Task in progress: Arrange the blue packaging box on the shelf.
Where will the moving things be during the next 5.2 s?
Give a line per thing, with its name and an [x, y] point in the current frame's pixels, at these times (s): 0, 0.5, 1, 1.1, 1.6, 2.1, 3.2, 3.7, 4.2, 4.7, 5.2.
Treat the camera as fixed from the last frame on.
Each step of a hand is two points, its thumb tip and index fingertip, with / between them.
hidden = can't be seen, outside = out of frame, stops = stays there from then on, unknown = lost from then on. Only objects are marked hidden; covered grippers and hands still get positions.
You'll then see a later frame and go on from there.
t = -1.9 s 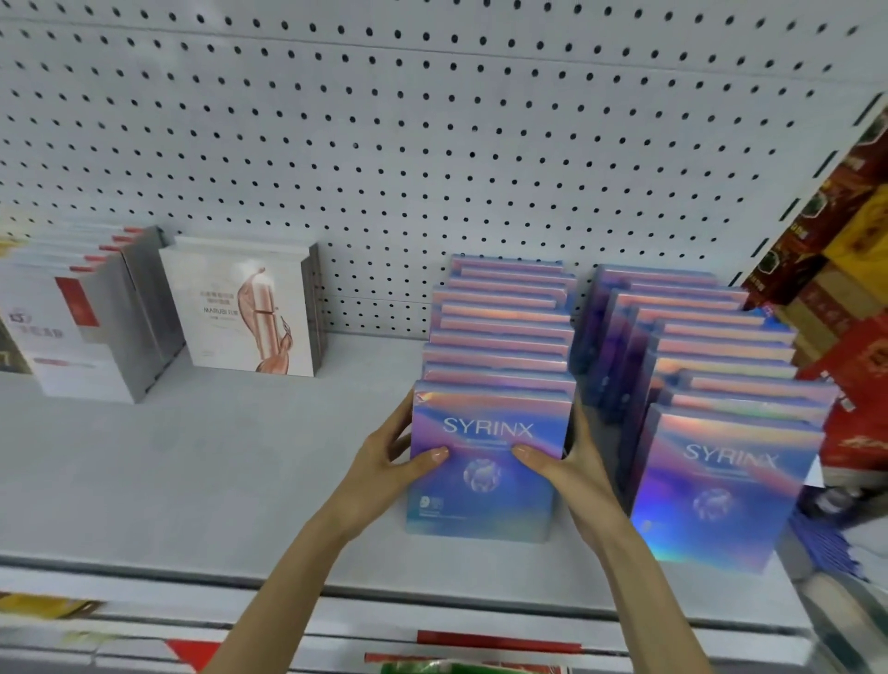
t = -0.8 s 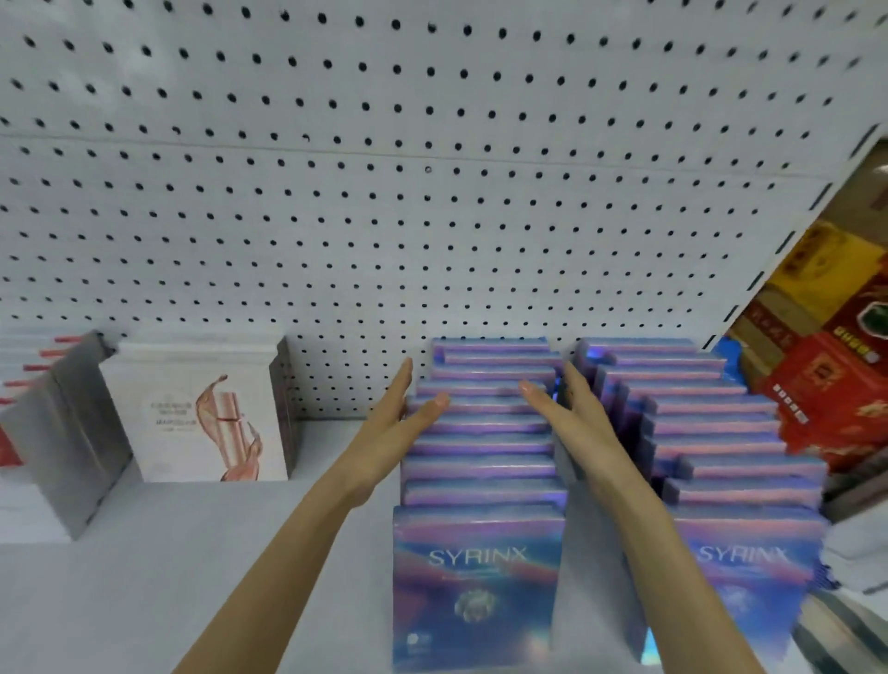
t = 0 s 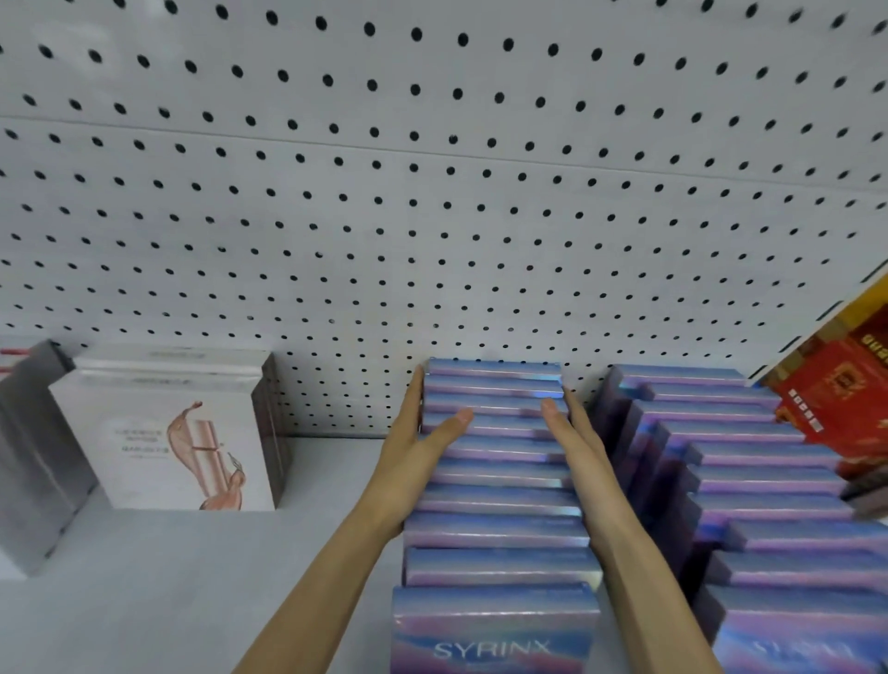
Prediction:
row of blue SYRINX boxes: [494, 507] [447, 505] [392, 503] [394, 504] [392, 512] [376, 583] [394, 528] [401, 517] [397, 519] [397, 518] [387, 533]
left hand: [469, 408]/[435, 357] [420, 404]/[383, 350] [358, 400]/[339, 350] [356, 400]/[336, 351] [356, 418]/[328, 365] [290, 619]/[275, 475] [338, 659]/[318, 538] [341, 642]/[319, 540] [314, 647]/[302, 549] [322, 639]/[314, 566] [492, 615]/[439, 528]
right hand: [547, 400]/[562, 372] [502, 397]/[500, 372] [442, 392]/[451, 362] [440, 399]/[456, 364] [435, 403]/[464, 358] [447, 588]/[480, 478] [420, 624]/[473, 513] [428, 611]/[469, 523] [433, 630]/[475, 562] [430, 632]/[476, 564] [596, 629]/[628, 556]

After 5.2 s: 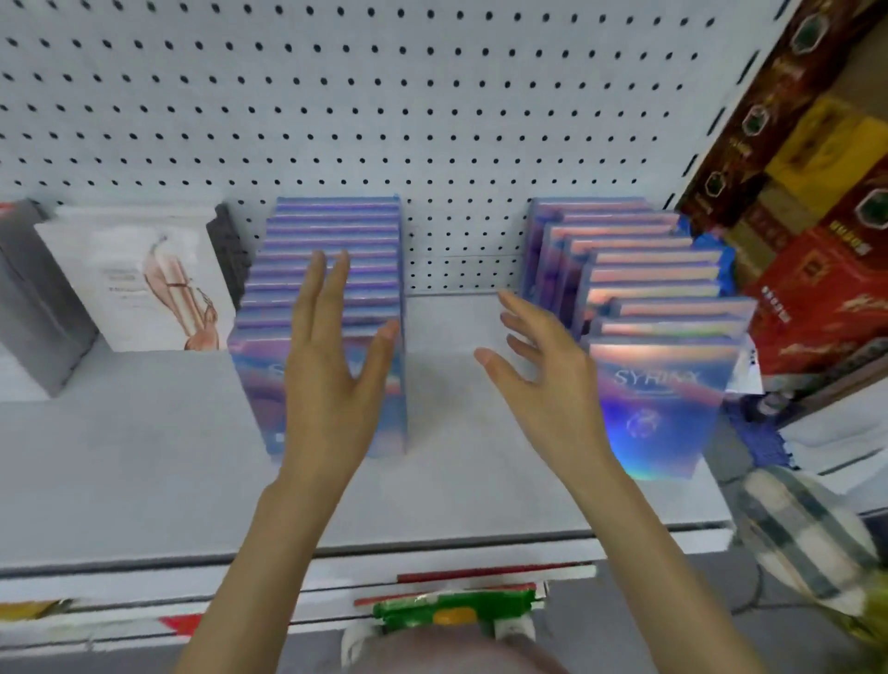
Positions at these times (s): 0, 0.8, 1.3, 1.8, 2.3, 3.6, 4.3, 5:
row of blue SYRINX boxes: [631, 327] [605, 336] [606, 340] [611, 329] [612, 328] [573, 330] [574, 326] [560, 327]
left hand: [385, 320]/[338, 255] [611, 395]/[570, 338] [623, 393]/[585, 337] [635, 385]/[610, 343] [632, 413]/[591, 360] [595, 374]/[527, 320] [586, 215]/[525, 190] [550, 204]/[500, 186]
right hand: [480, 351]/[498, 286] [678, 388]/[682, 345] [687, 382]/[712, 305] [676, 357]/[696, 305] [694, 403]/[695, 338] [600, 387]/[620, 327] [652, 208]/[648, 201] [612, 198]/[591, 202]

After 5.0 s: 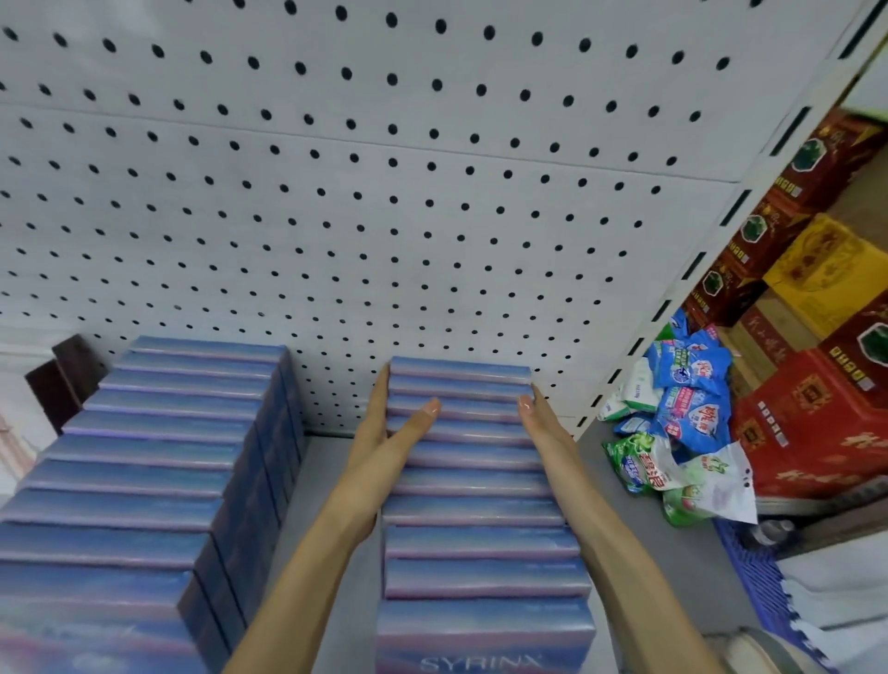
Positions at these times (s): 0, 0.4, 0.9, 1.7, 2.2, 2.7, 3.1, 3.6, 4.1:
row of blue SYRINX boxes: [475, 511] [446, 521] [443, 563] [429, 539] [421, 542] [426, 535] [425, 546] [426, 544] [429, 538]
left hand: [441, 402]/[401, 351] [407, 390]/[369, 347] [390, 552]/[358, 450] [379, 661]/[341, 537] [387, 626]/[366, 530] [375, 651]/[345, 569] [364, 647]/[340, 531] [361, 640]/[342, 554] [365, 629]/[338, 578]
right hand: [522, 398]/[520, 369] [492, 397]/[497, 366] [522, 594]/[527, 489] [445, 642]/[504, 548] [437, 627]/[507, 521] [451, 620]/[489, 526] [464, 617]/[516, 521] [465, 628]/[526, 529] [472, 620]/[517, 538]

